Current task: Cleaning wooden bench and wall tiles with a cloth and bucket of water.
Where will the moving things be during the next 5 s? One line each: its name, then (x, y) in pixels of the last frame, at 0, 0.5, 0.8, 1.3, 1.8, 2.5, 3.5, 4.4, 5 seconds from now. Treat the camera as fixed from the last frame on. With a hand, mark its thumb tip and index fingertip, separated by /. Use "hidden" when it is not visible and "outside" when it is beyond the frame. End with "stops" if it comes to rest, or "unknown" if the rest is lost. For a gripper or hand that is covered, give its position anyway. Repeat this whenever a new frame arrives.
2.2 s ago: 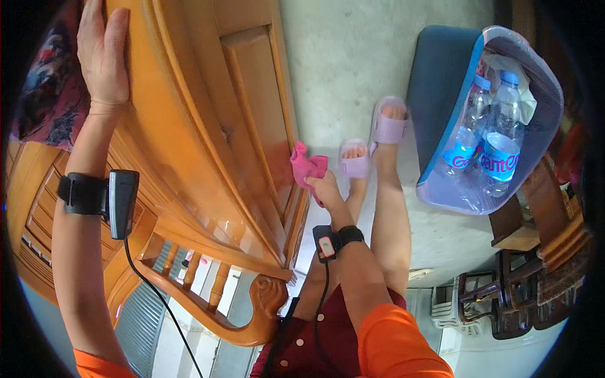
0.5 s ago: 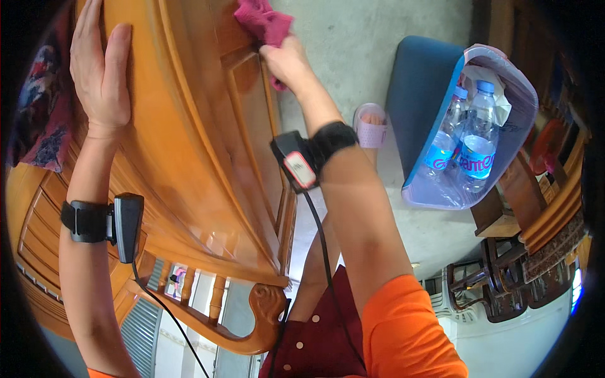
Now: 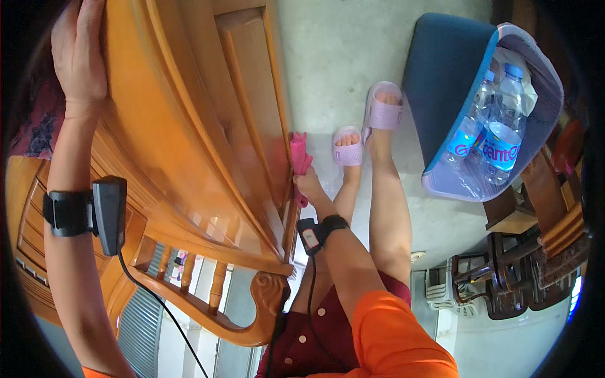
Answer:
pink cloth: (300, 158) (299, 184) (304, 201) (288, 7) hidden hidden outside hidden hidden
right hand: (298, 171)/(297, 164) (298, 189)/(299, 189) (300, 209)/(303, 210) (294, 23)/(276, 15) unknown

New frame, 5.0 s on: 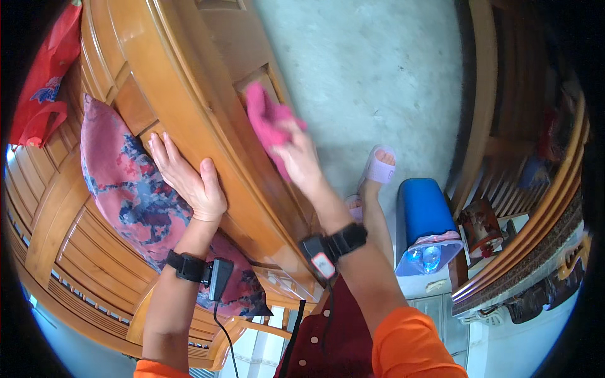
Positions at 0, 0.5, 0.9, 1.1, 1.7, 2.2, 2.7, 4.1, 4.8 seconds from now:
pink cloth: (269, 123) (277, 159) (315, 185) (308, 206) (307, 173) (316, 206) (249, 3) hidden outside
left hand: (208, 156)/(164, 133) (204, 156)/(162, 134) (197, 157)/(160, 133) (196, 157)/(159, 135) (180, 148)/(152, 129) (204, 145)/(164, 129) (232, 144)/(178, 118) unknown
right hand: (271, 143)/(270, 124) (272, 194)/(273, 167) (307, 189)/(309, 179) (299, 217)/(302, 201) (305, 181)/(306, 175) (310, 216)/(310, 207) (230, 5)/(248, 14) unknown

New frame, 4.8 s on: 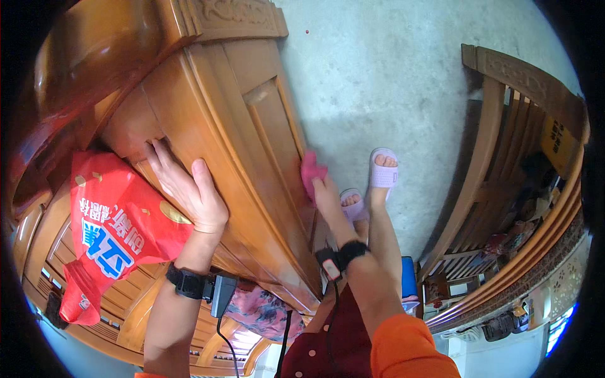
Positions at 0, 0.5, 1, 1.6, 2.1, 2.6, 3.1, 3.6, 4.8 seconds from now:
pink cloth: (312, 173) (285, 156) (298, 100) (246, 74) outside (272, 7) (249, 12) (149, 32) (159, 63)
left hand: (194, 159)/(158, 138) (195, 156)/(156, 136) (198, 160)/(157, 139) (212, 155)/(164, 138) (244, 189)/(226, 183) (43, 243)/(62, 224) (63, 279)/(79, 258) (47, 223)/(68, 227) unknown
right hand: (315, 175)/(314, 171) (283, 186)/(280, 157) (296, 98)/(297, 98) (260, 67)/(240, 58) outside/(245, 12) outside/(260, 24) (257, 20)/(247, 29) (129, 34)/(168, 35) (161, 58)/(157, 65)

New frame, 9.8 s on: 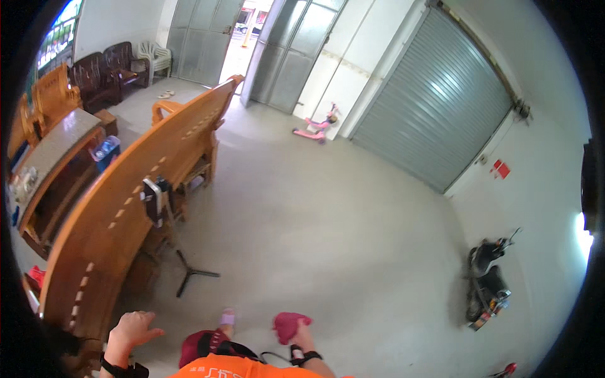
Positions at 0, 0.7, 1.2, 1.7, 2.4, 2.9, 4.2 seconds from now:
pink cloth: (290, 326) (328, 373) (360, 313) (286, 351) (222, 316) outside hidden
left hand: (166, 327)/(156, 315) (265, 247)/(265, 236) (344, 239)/(347, 234) (382, 277)/(388, 281) (357, 367)/(357, 374) outside unknown
right hand: (305, 318)/(296, 316) (320, 362)/(313, 365) (361, 318)/(360, 322) (283, 356)/(272, 353) (211, 325)/(208, 319) outside unknown

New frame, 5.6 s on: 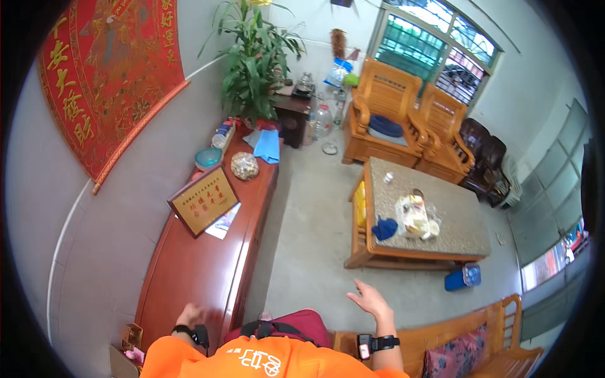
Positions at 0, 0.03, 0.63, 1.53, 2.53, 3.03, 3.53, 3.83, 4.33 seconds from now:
dark blue cloth: (385, 229) (385, 229) (382, 231) (240, 230) (155, 108) (93, 171) (174, 85) (186, 89) (109, 183)
left hand: (198, 311)/(198, 312) (199, 294)/(198, 296) (209, 326)/(212, 334) outside (85, 203)/(91, 208) (84, 215)/(88, 214) (84, 205)/(89, 206) (87, 201)/(91, 202) (79, 207)/(91, 214)
right hand: (341, 294)/(349, 279) (346, 287)/(355, 271) (362, 236)/(376, 234) (247, 220)/(240, 219) (154, 110)/(154, 103) (108, 181)/(104, 179) (182, 89)/(178, 83) (177, 96)/(183, 89) (110, 192)/(104, 189)

